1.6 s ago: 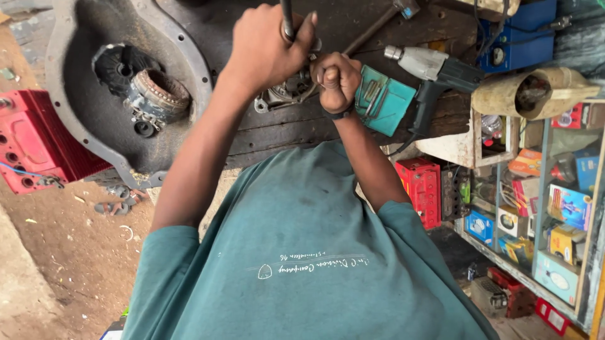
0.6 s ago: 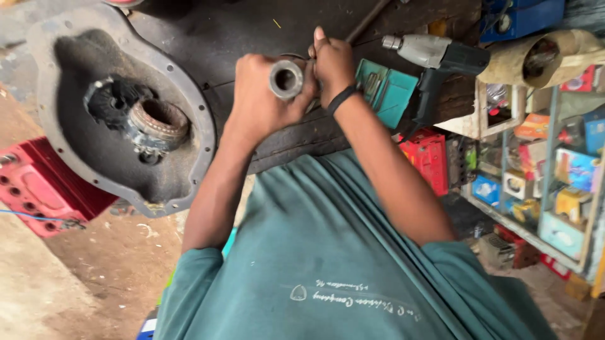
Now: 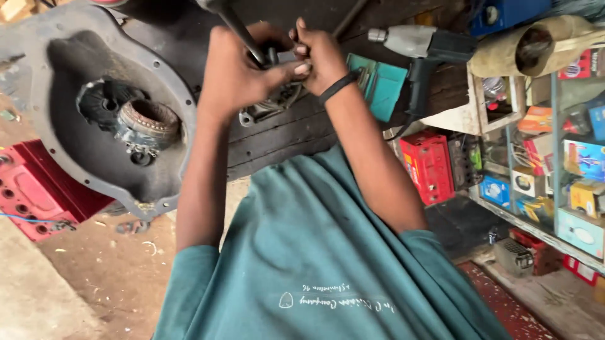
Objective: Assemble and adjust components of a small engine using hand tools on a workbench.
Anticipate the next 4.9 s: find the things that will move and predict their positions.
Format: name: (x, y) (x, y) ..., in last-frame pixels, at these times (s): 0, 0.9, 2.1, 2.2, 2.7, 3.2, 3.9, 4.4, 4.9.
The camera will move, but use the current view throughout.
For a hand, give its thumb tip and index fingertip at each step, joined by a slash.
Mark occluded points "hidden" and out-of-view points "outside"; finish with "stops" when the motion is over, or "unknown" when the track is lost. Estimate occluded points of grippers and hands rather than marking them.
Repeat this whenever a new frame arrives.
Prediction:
metal bearing puller with long screw: (262, 59) (241, 61) (237, 65) (235, 64) (249, 57) (251, 58) (233, 63) (219, 72) (211, 79)
alternator housing with rotor: (272, 96) (253, 106) (252, 111) (250, 111) (257, 113) (258, 111) (260, 98) (234, 108) (231, 115)
left hand: (304, 61)/(282, 48) (276, 78)/(259, 53) (246, 87)/(234, 71) (246, 88)/(236, 73) (255, 83)/(243, 67) (257, 88)/(247, 67) (258, 88)/(196, 33) (246, 97)/(234, 76) (233, 103)/(228, 76)
right hand: (301, 22)/(295, 39) (304, 19)/(298, 27) (251, 87)/(248, 58) (250, 85)/(246, 60) (259, 76)/(256, 50) (268, 85)/(258, 55) (185, 80)/(164, 30) (188, 85)/(207, 79) (174, 96)/(192, 92)

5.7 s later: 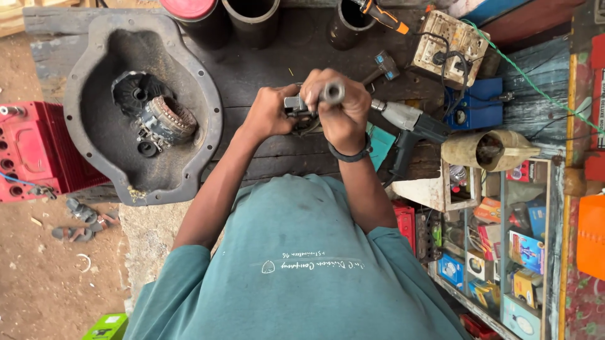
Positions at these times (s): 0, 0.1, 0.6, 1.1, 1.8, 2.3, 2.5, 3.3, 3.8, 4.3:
metal bearing puller with long screw: (312, 100) (315, 92) (316, 90) (319, 96) (326, 91) (323, 86) (326, 92) (325, 95) (318, 91) (317, 92)
alternator housing with rotor: (305, 123) (307, 122) (311, 125) (317, 128) (323, 116) stops
left hand: (298, 117)/(304, 93) (301, 117)/(302, 97) (323, 111)/(310, 73) (323, 114)/(319, 101) (318, 104)/(327, 87) (317, 113)/(308, 78) (307, 115)/(292, 106) (314, 115)/(311, 90) (311, 115)/(309, 92) (299, 111)/(301, 104)
right hand: (322, 105)/(311, 100) (326, 94)/(313, 92) (308, 95)/(314, 79) (311, 69)/(311, 66) (336, 93)/(330, 63) (333, 93)/(328, 47) (369, 90)/(316, 67) (339, 95)/(329, 49) (321, 86)/(333, 57) (342, 85)/(309, 82)

